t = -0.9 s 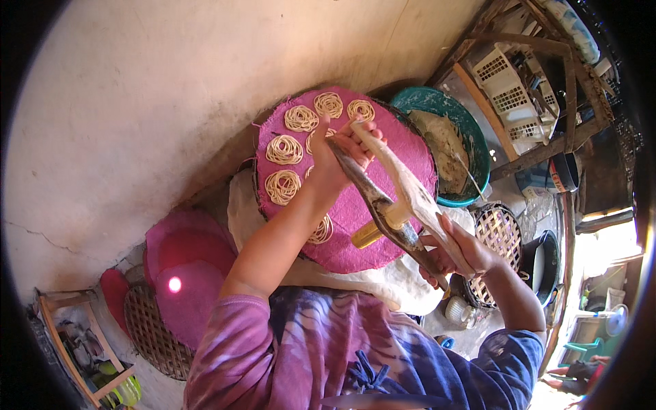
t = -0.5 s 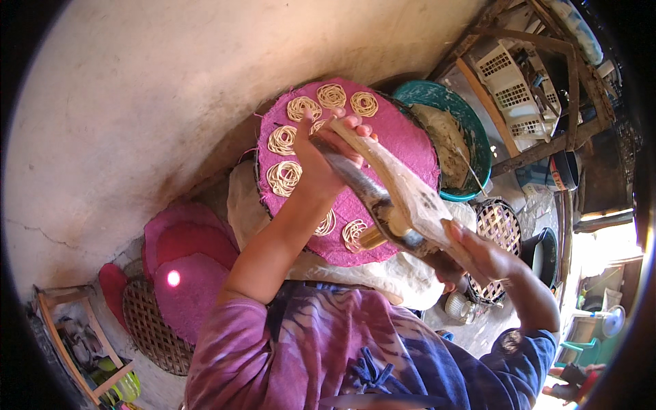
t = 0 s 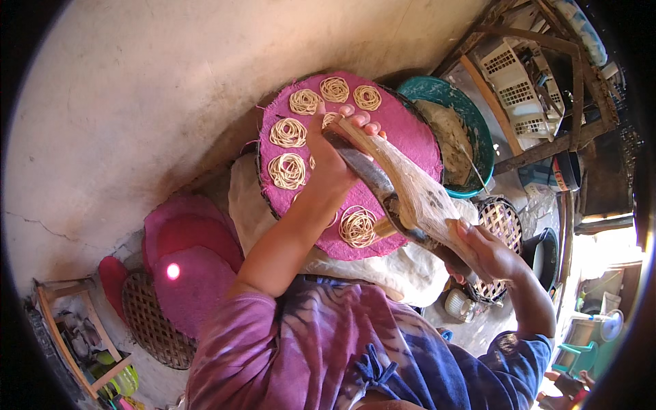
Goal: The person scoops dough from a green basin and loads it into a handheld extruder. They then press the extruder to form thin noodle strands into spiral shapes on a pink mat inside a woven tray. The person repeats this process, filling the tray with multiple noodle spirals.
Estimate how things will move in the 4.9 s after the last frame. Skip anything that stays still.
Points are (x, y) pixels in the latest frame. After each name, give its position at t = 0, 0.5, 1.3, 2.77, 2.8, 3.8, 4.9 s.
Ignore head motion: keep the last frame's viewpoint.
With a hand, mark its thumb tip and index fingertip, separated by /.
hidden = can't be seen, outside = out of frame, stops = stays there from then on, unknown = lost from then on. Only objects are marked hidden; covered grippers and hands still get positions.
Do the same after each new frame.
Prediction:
wooden handheld noodle extruder: (408, 203) (399, 193) (382, 185) (434, 194) (434, 196) (428, 173) (394, 163)
left hand: (322, 100)/(340, 115) (289, 102)/(301, 113) (247, 70)/(257, 92) (354, 82)/(378, 100) (358, 88)/(381, 106) (324, 54)/(330, 76) (302, 71)/(324, 84)
right hand: (461, 220)/(439, 248) (412, 218)/(378, 227) (378, 199)/(376, 176) (475, 214)/(460, 253) (476, 217)/(463, 256) (421, 210)/(419, 189) (436, 172)/(420, 199)

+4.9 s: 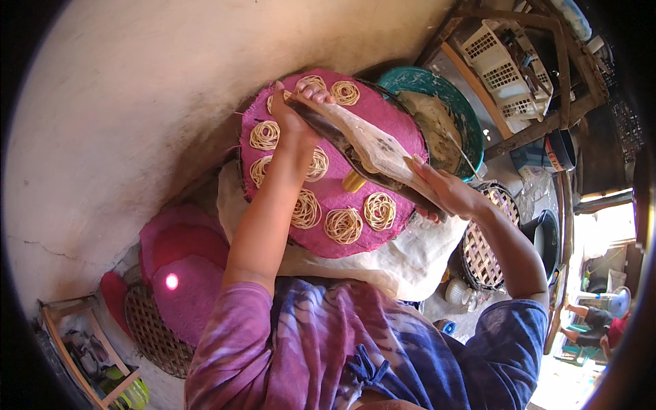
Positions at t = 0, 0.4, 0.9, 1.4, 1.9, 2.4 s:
wooden handheld noodle extruder: (373, 156) (376, 143) (379, 157) (367, 138) (428, 158) (432, 148)
left hand: (274, 73)/(296, 83) (264, 72)/(283, 81) (288, 82)/(292, 100) (256, 74)/(261, 90) (341, 75)/(363, 90) (355, 65)/(365, 79)
right hand: (418, 161)/(406, 190) (424, 151)/(419, 187) (439, 151)/(410, 185) (381, 173)/(366, 172) (462, 165)/(453, 196) (469, 160)/(471, 206)

